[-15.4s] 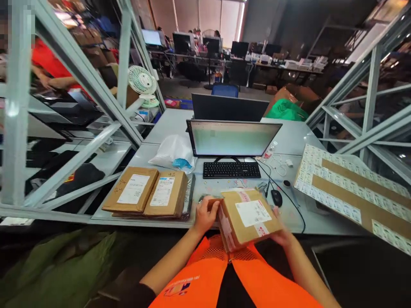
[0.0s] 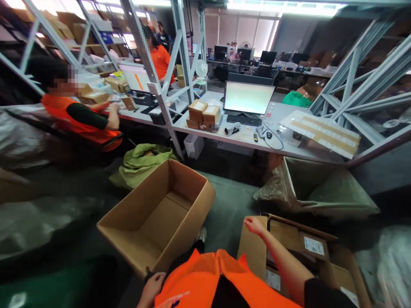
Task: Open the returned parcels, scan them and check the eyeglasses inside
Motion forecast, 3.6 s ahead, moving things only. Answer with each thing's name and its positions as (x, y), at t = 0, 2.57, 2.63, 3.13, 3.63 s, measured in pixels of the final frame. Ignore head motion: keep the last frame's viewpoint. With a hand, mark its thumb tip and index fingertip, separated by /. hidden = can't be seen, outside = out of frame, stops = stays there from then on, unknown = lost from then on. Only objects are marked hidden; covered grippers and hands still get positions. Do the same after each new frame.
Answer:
black eyeglass case: hidden (243, 127) (244, 127) (256, 114) (243, 111)
left hand: (168, 275)/(168, 280) (241, 124)/(242, 127) (242, 124)/(243, 127) (255, 111)/(254, 116) (239, 108)/(244, 114)

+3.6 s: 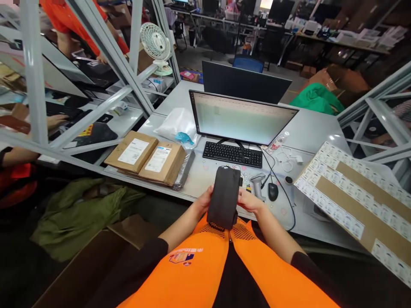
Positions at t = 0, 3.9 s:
black eyeglass case: (224, 198) (235, 192)
left hand: (216, 183)/(228, 188) (187, 130)/(181, 130)
right hand: (234, 200)/(226, 202) (234, 193)/(238, 191)

